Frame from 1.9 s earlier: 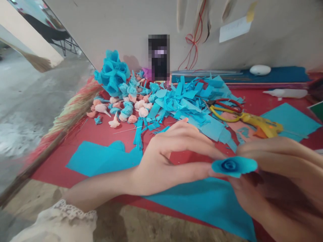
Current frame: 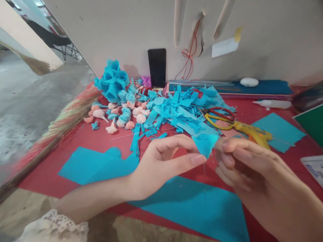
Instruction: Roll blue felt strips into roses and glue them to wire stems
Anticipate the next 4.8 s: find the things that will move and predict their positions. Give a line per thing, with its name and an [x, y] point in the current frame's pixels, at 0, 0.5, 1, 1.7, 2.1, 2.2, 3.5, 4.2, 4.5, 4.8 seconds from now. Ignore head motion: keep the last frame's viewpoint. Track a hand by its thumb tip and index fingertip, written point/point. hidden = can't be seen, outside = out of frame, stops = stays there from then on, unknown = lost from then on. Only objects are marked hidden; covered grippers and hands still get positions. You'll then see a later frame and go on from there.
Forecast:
left hand: [211, 160]/[204, 163] [211, 158]/[200, 162] [208, 158]/[203, 161] [209, 158]/[208, 158] [208, 158]/[211, 158] [209, 159]/[212, 158] [208, 158]/[204, 161] stops
right hand: [230, 151]/[227, 155] [225, 152]/[226, 163] [223, 154]/[221, 157] [233, 143]/[230, 165] [236, 141]/[227, 160] [239, 140]/[234, 160] [228, 161]/[244, 171] [225, 148]/[222, 151] [222, 148]/[220, 150] [225, 149]/[226, 154]

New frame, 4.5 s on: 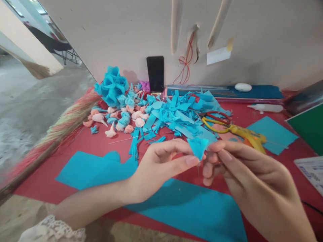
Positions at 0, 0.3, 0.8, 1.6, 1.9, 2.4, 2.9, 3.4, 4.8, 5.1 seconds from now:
blue rose on a wire stem: [198, 147] [199, 147] [198, 147] [182, 128] [186, 133] [202, 152] [205, 168] [207, 168] [203, 170] [202, 169]
left hand: [201, 158]/[199, 161] [203, 160]/[200, 162] [201, 160]/[199, 161] [185, 136]/[183, 141] [191, 143]/[187, 145] [201, 161]/[199, 156] [202, 167]/[200, 169] [204, 165]/[203, 162] [197, 160]/[202, 161] [198, 161]/[202, 162]
right hand: [214, 151]/[211, 152] [216, 152]/[217, 156] [220, 155]/[229, 146] [196, 145]/[190, 139] [201, 147]/[191, 143] [191, 157]/[187, 169] [191, 163]/[184, 165] [193, 161]/[182, 166] [193, 162]/[184, 170] [196, 163]/[185, 168]

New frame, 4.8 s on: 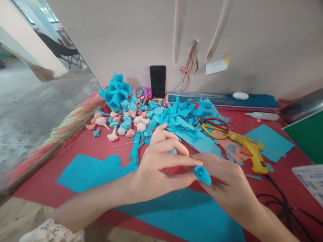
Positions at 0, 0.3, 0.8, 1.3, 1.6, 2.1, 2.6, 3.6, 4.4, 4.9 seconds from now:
blue rose on a wire stem: [202, 175] [201, 173] [204, 170] [198, 167] [201, 170] [197, 154] [192, 156] [175, 208] [172, 194] [226, 179]
small blue petal piece: hidden hidden hidden hidden hidden [145, 173] [145, 173] [146, 176] [155, 175] [217, 176]
left hand: [197, 165]/[201, 166] [198, 165]/[201, 167] [200, 166]/[203, 162] [197, 165]/[200, 162] [198, 170]/[204, 157] [157, 155]/[150, 166] [144, 172]/[147, 170] [145, 174]/[147, 175] [154, 168]/[157, 168] [203, 165]/[222, 156]
right hand: [193, 167]/[185, 174] [195, 168]/[186, 173] [199, 163]/[189, 171] [202, 163]/[194, 174] [205, 165]/[195, 170] [196, 163]/[195, 168] [192, 168]/[191, 173] [180, 207]/[178, 209] [177, 188]/[172, 189] [212, 182]/[209, 185]

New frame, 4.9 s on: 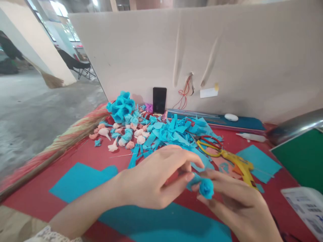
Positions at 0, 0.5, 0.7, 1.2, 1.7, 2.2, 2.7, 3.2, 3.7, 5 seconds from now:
blue rose on a wire stem: [206, 188] [225, 190] [211, 186] [207, 177] [209, 174] [209, 177] [210, 177] [209, 178] [208, 178] [206, 183]
small blue petal piece: [194, 180] [211, 174] [207, 171] [204, 170] [208, 170] [209, 177] [210, 178] [208, 178] [207, 177] [208, 181]
left hand: [190, 176]/[203, 169] [203, 175]/[217, 178] [203, 173]/[208, 179] [195, 174]/[204, 181] [196, 179]/[209, 183] [203, 186]/[206, 191] [205, 187]/[203, 193] [209, 191]/[201, 188] [208, 189]/[201, 194] [217, 200]/[199, 191]
right hand: [197, 191]/[193, 192] [209, 185]/[207, 182] [204, 184]/[201, 185] [200, 177]/[201, 183] [195, 180]/[199, 183] [194, 187]/[197, 183] [195, 188]/[198, 187] [193, 189]/[197, 189] [190, 191]/[194, 190] [196, 201]/[203, 214]

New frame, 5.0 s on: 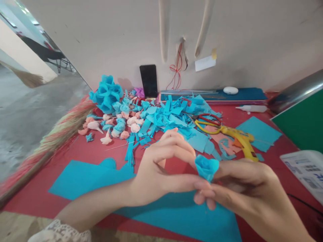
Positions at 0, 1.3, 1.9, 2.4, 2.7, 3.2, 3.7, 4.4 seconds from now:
blue rose on a wire stem: [206, 167] [202, 193] [201, 197] [200, 198] [200, 198] [198, 200] [197, 200] [185, 165]
small blue petal piece: [210, 169] [205, 197] [204, 200] [204, 202] [204, 202] [201, 203] [199, 203] [186, 167]
left hand: [224, 191]/[198, 178] [203, 200]/[230, 175] [197, 192]/[226, 181] [205, 203]/[225, 180] [199, 194]/[224, 181] [199, 200]/[208, 207] [197, 198]/[204, 206] [177, 159]/[186, 166]
right hand: [195, 191]/[205, 208] [205, 214]/[221, 223] [208, 218]/[228, 233] [209, 222]/[230, 229] [207, 221]/[226, 227] [205, 219]/[223, 226] [204, 216]/[218, 219] [254, 121]/[254, 118]

